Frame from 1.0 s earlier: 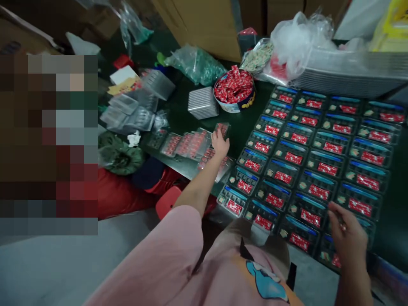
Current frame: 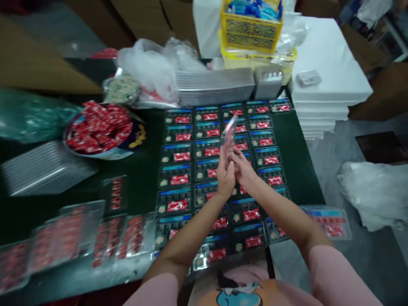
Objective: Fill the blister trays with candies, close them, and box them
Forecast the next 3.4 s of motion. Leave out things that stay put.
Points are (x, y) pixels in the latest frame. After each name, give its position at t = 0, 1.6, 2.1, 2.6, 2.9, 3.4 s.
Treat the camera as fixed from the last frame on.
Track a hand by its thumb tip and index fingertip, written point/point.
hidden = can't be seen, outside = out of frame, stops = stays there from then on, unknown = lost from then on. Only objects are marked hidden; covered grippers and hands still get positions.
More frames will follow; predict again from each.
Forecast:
clear lid with red pieces: (229, 133) (291, 132) (286, 141) (290, 144) (309, 151) (332, 216)
filled blister tray: (280, 106) (280, 106) (280, 145) (283, 148) (299, 155) (323, 213)
left hand: (235, 160)/(222, 145) (282, 134)/(276, 128) unknown
right hand: (230, 154)/(232, 150) (312, 135)/(308, 132) (301, 140)/(298, 137) (301, 142)/(299, 140) (323, 152)/(320, 148) (352, 219)/(345, 206)

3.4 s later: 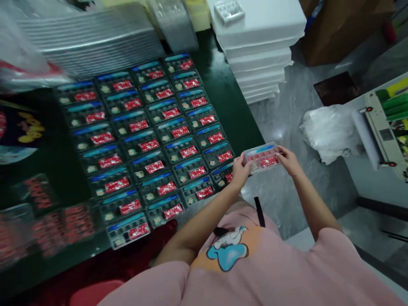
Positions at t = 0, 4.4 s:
stack of closed blister packs: (262, 162) (237, 299)
clear lid with red pieces: (261, 157) (239, 300)
filled blister tray: (261, 159) (242, 282)
left hand: (250, 163)/(245, 152) outside/(235, 304)
right hand: (275, 155)/(274, 147) (227, 288)/(229, 284)

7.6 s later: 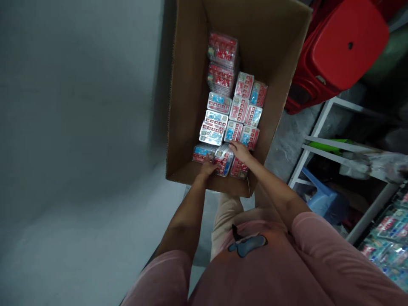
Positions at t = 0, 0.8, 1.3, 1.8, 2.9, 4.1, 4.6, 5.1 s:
stack of closed blister packs: (222, 161) (244, 204) hidden hidden hidden hidden hidden hidden
clear lid with red pieces: hidden hidden outside outside outside (364, 262) (356, 261) (352, 267)
left hand: (220, 164)/(206, 154) (295, 208)/(296, 186) (343, 255)/(346, 244) outside outside (357, 245)/(362, 240) (356, 247)/(361, 243) (358, 258)/(362, 260)
right hand: (229, 146)/(227, 142) (322, 234)/(318, 223) (358, 288)/(354, 277) (365, 283)/(359, 271) outside (361, 272)/(360, 268) (352, 267)/(351, 263) (347, 270)/(343, 266)

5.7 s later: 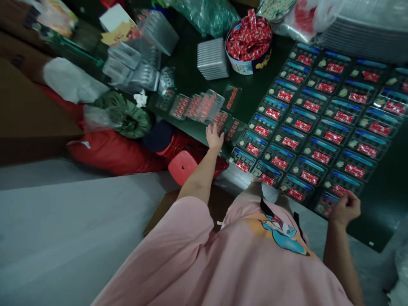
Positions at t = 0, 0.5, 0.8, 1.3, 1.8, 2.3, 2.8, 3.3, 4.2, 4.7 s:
clear lid with red pieces: (219, 122) (217, 121) (257, 136) (332, 181) (343, 181) (343, 182) (352, 201) (338, 202) (337, 196) (337, 196)
filled blister tray: (342, 186) (342, 186) (342, 186) (342, 186) (342, 186) (344, 184) (351, 203) (338, 203) (336, 197) (336, 197)
left hand: (224, 135)/(216, 125) (217, 134)/(214, 123) (251, 157)/(253, 141) (319, 179)/(318, 164) (327, 172)/(333, 163) (323, 171)/(332, 165) (332, 188)/(333, 175) (321, 191)/(325, 182) (214, 122)/(205, 114) (213, 111)/(208, 103)
right hand: (346, 194)/(346, 191) (318, 176)/(319, 174) (270, 162)/(269, 157) (342, 190)/(341, 186) (356, 186)/(355, 184) (358, 185)/(357, 182) (371, 205)/(367, 198) (353, 206)/(350, 200) (346, 182)/(348, 180) (329, 179)/(333, 177)

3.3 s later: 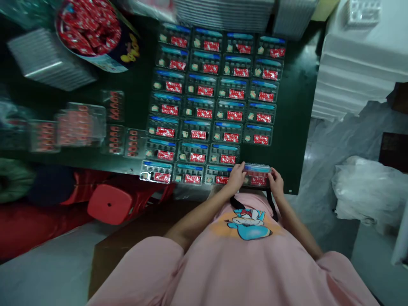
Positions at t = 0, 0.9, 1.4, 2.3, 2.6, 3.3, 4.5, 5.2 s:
clear lid with red pieces: (86, 122) (86, 122) (90, 124) (215, 162) (250, 150) (259, 134) (263, 141) (267, 142)
filled blister tray: (258, 136) (258, 136) (258, 136) (258, 136) (258, 136) (259, 137) (266, 139) (274, 133)
left hand: (245, 172)/(246, 162) (100, 146)/(80, 142) (95, 133)/(81, 125) (203, 158)/(211, 154) (246, 157)/(246, 143) (247, 137)/(244, 128) (251, 138)/(251, 133) (259, 137)/(257, 136)
right hand: (269, 173)/(270, 168) (247, 159)/(251, 155) (231, 163)/(237, 158) (231, 164)/(228, 162) (259, 158)/(254, 159) (271, 138)/(274, 130) (276, 139)/(277, 136) (281, 139)/(281, 135)

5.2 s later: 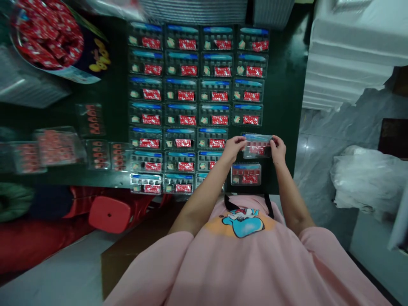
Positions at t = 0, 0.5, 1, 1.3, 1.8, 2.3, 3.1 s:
clear lid with red pieces: (258, 145) (272, 150) (275, 148) (277, 149) (279, 148) (279, 148) (254, 142)
left hand: (247, 142)/(246, 140) (274, 145)/(272, 145) (278, 145)/(277, 144) (279, 144)/(278, 144) (279, 145)/(281, 146) (276, 145)/(278, 146) (241, 141)/(241, 136)
right hand: (272, 141)/(272, 136) (271, 152)/(274, 139) (274, 149)/(278, 136) (275, 149)/(279, 136) (279, 148)/(280, 136) (280, 147)/(279, 137) unknown

